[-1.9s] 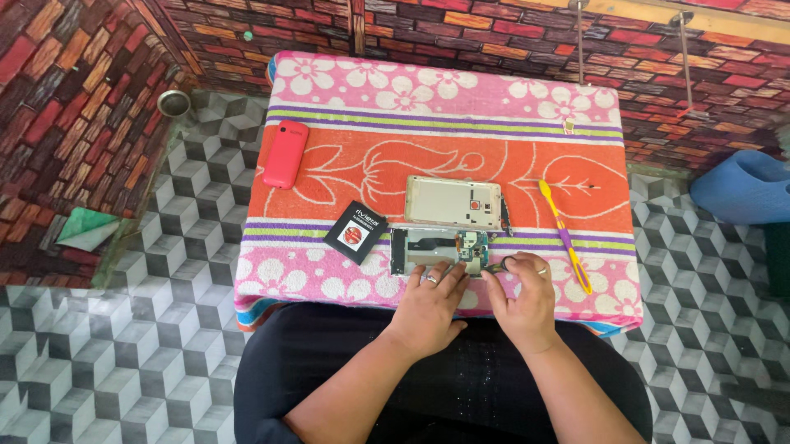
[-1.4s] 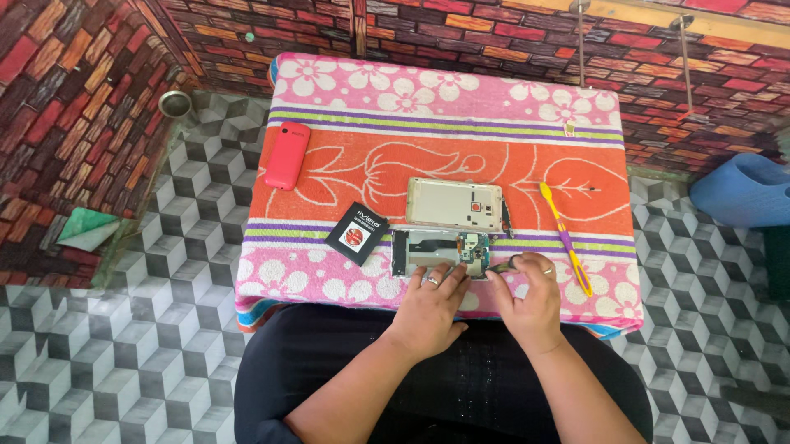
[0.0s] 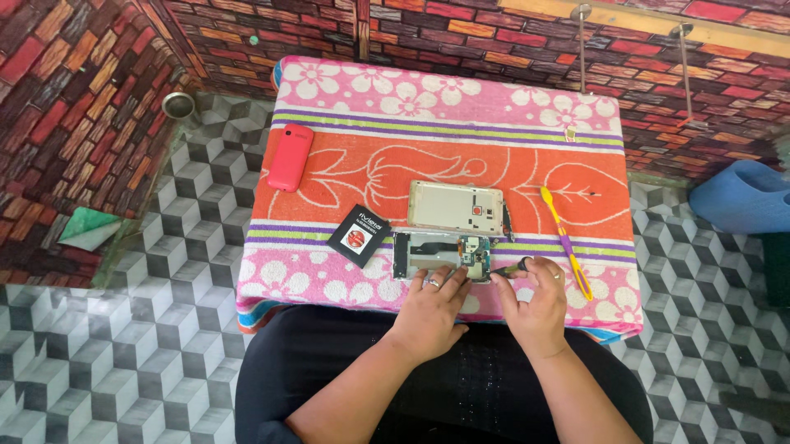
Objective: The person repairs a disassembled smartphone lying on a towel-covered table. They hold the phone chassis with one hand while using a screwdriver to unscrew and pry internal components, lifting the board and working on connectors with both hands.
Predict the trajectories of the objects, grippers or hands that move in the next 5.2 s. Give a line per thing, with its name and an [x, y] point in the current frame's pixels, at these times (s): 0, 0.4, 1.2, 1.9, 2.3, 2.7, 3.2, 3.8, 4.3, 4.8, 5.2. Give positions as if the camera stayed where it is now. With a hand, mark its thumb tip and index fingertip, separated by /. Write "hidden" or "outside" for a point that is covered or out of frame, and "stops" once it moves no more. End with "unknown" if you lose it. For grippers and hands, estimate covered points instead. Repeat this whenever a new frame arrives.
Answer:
black and green precision screwdriver: [510, 270] [506, 273] [507, 274] [509, 219] [505, 218] [505, 219] [529, 230] [536, 259] stops
right hand: [496, 276]/[528, 259] [494, 276]/[525, 266] [500, 284]/[528, 267] [506, 224]/[547, 199] [501, 221]/[539, 196] [502, 220]/[542, 195] [527, 235]/[574, 214] [540, 261]/[581, 237] stops

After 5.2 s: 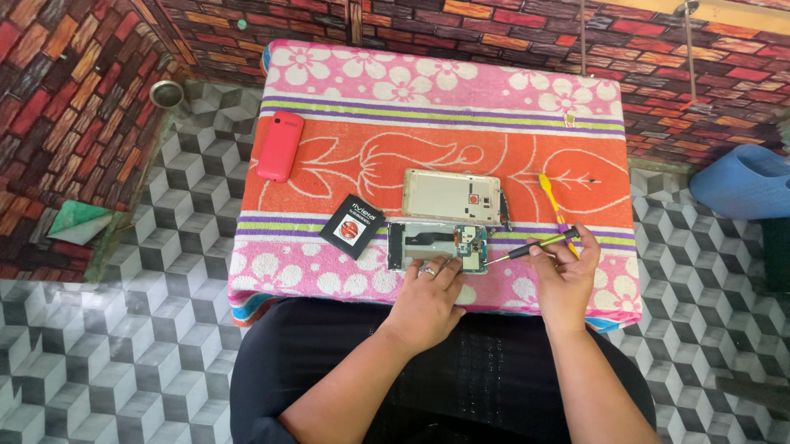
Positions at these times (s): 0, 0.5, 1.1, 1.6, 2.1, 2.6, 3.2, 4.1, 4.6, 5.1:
black and green precision screwdriver: [532, 248] [533, 247] [532, 248] [532, 247] [534, 250] [552, 250] [527, 248] [528, 243] [485, 264] [484, 260]
right hand: [534, 251]/[577, 224] [535, 249]/[577, 224] [534, 251]/[575, 225] [534, 251]/[573, 228] [536, 253]/[574, 231] [548, 258]/[596, 232] [521, 257]/[560, 236] [522, 258]/[533, 230] [483, 266]/[486, 261] [486, 268]/[490, 258]

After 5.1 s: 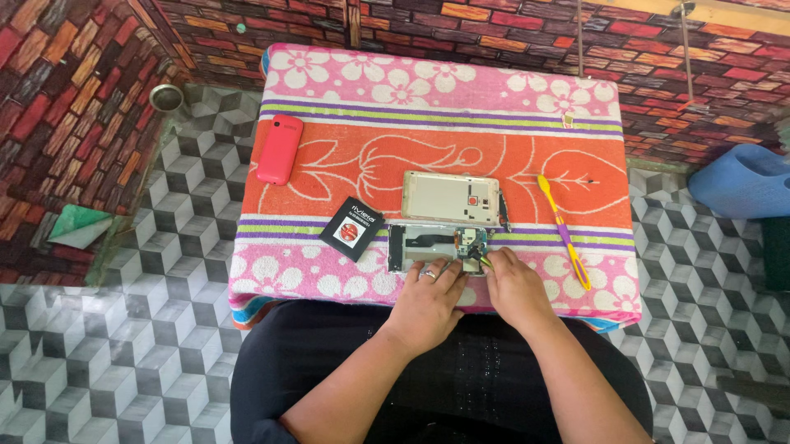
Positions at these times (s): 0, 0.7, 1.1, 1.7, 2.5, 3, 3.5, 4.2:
black and green precision screwdriver: [484, 261] [480, 260] [483, 259] [482, 261] [532, 261] [493, 242] [484, 241] [479, 242]
right hand: [486, 269]/[490, 259] [483, 268]/[489, 263] [489, 269]/[490, 258] [483, 266]/[489, 261] [529, 261]/[546, 227] [488, 250]/[521, 228] [480, 249]/[506, 226] [469, 249]/[488, 229]

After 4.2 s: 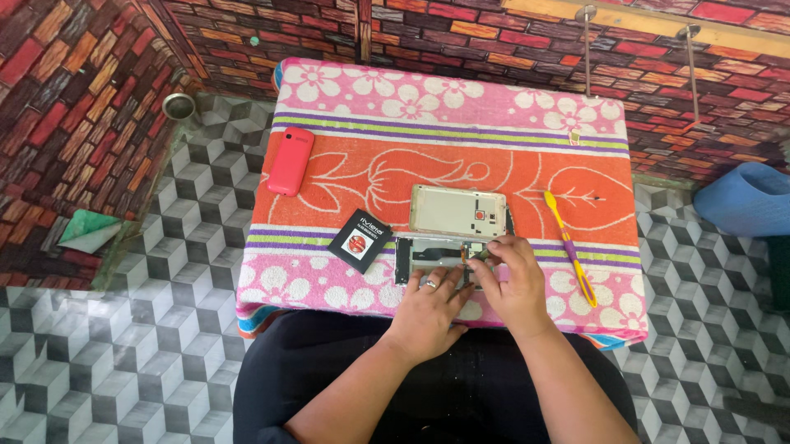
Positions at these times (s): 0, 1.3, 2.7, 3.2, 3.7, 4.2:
black and green precision screwdriver: [485, 255] [484, 256] [493, 253] [485, 269] [465, 268] [474, 267]
right hand: [474, 262]/[494, 243] [483, 263]/[502, 248] [490, 261]/[516, 240] [475, 271]/[483, 261] [467, 275]/[471, 265] [471, 271]/[475, 263]

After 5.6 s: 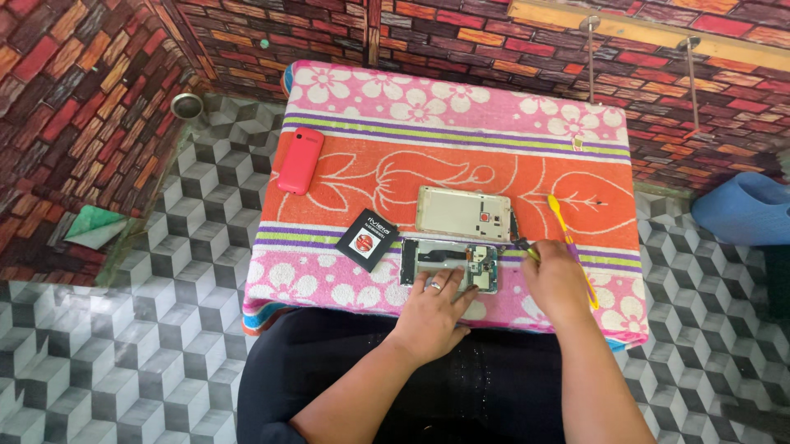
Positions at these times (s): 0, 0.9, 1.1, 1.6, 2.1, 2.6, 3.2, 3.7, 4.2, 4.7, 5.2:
black and green precision screwdriver: [531, 252] [518, 246] [508, 249] [510, 257] [515, 257] [518, 261] [520, 261] [522, 260] [516, 264] [505, 266] [510, 268]
right hand: [525, 256]/[533, 252] [507, 248]/[515, 244] [497, 252]/[507, 244] [504, 264]/[510, 252] [503, 261]/[511, 258] [512, 267]/[514, 252] [511, 261]/[518, 251] [517, 263]/[519, 253] [507, 267]/[512, 255] [494, 270]/[502, 261] [502, 269]/[506, 263]

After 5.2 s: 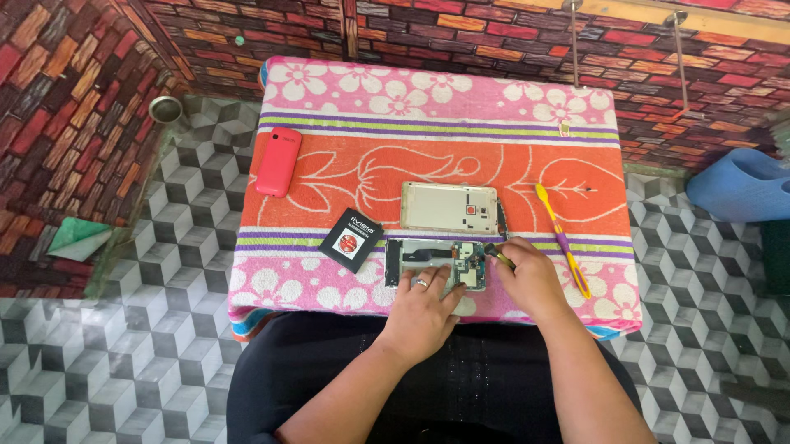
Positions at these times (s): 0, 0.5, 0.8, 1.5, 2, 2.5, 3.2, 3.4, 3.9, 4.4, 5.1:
black and green precision screwdriver: [502, 259] [495, 261] [490, 261] [541, 238] [516, 239] [517, 236] [515, 288] [526, 283] [503, 282] [499, 283] [527, 240]
narrow black plastic phone bracket: [501, 220] [501, 220] [501, 220] [501, 220] [501, 220] [499, 221] [498, 269] stops
right hand: [494, 261]/[498, 255] [485, 263]/[490, 254] [483, 263]/[487, 252] [528, 237]/[539, 231] [504, 238]/[518, 241] [503, 238]/[516, 243] [506, 288]/[520, 287] [511, 285]/[521, 274] [503, 288]/[502, 271] [498, 289]/[499, 270] [518, 241]/[529, 236]

